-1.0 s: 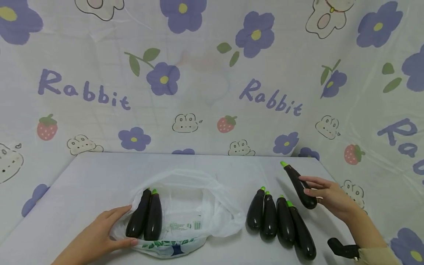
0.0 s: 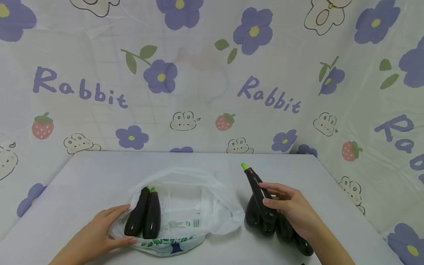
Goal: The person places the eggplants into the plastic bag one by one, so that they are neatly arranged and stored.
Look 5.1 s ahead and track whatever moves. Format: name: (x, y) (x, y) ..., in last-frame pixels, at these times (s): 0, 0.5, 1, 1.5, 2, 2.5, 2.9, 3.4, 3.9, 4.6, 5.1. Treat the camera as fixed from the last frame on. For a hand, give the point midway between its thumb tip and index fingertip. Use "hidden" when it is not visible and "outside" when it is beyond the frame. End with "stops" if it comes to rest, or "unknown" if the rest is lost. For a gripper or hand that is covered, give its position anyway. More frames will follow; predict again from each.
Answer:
dark purple eggplant with green stem: (260, 194) (228, 201) (194, 213) (181, 214) (174, 212) (169, 212) stops
right hand: (259, 186) (231, 194) (200, 202) (188, 202) (181, 200) (176, 200) (175, 202) (174, 204) stops

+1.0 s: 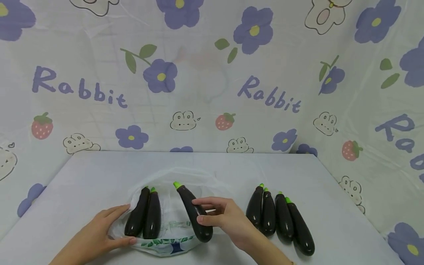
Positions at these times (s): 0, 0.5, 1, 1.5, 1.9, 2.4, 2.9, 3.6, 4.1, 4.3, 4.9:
dark purple eggplant with green stem: (194, 213) (181, 214) (174, 212) (170, 212) stops
right hand: (201, 202) (189, 202) (181, 200) (177, 200) (175, 202) stops

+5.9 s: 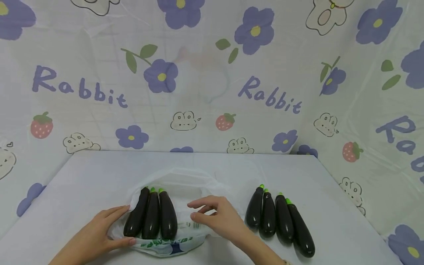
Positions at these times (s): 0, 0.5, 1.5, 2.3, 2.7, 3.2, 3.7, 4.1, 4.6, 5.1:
right hand: (195, 203) (252, 197) (299, 200) (295, 205) (294, 206) (293, 209) stops

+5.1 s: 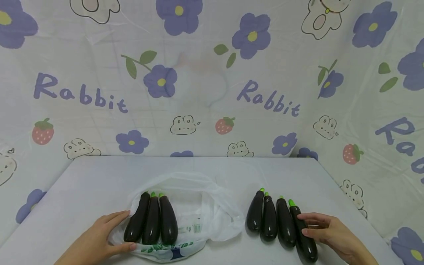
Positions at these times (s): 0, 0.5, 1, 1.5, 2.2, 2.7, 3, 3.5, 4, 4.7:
dark purple eggplant with green stem: (303, 233) (305, 230) (306, 228) (308, 226) (306, 222) (302, 221) (300, 220) (295, 221) (287, 223) (268, 233)
right hand: (295, 214) (297, 213) (298, 211) (299, 209) (299, 206) (296, 203) (295, 202) (291, 203) (285, 206) (266, 215)

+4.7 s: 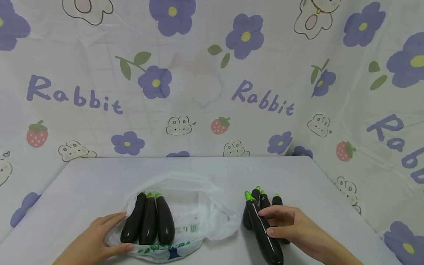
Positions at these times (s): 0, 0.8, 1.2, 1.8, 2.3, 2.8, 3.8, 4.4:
dark purple eggplant with green stem: (264, 230) (227, 239) (210, 225) (188, 220) (183, 219) stops
right hand: (262, 213) (228, 221) (213, 207) (192, 203) (185, 203) stops

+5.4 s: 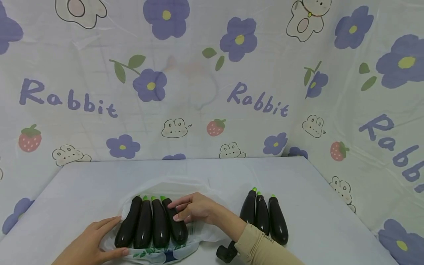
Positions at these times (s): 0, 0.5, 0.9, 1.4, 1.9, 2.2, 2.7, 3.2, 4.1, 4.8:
right hand: (180, 205) (179, 202) (192, 203) (245, 196) (282, 196) (281, 199) (278, 202) (276, 203) (275, 205) (275, 206)

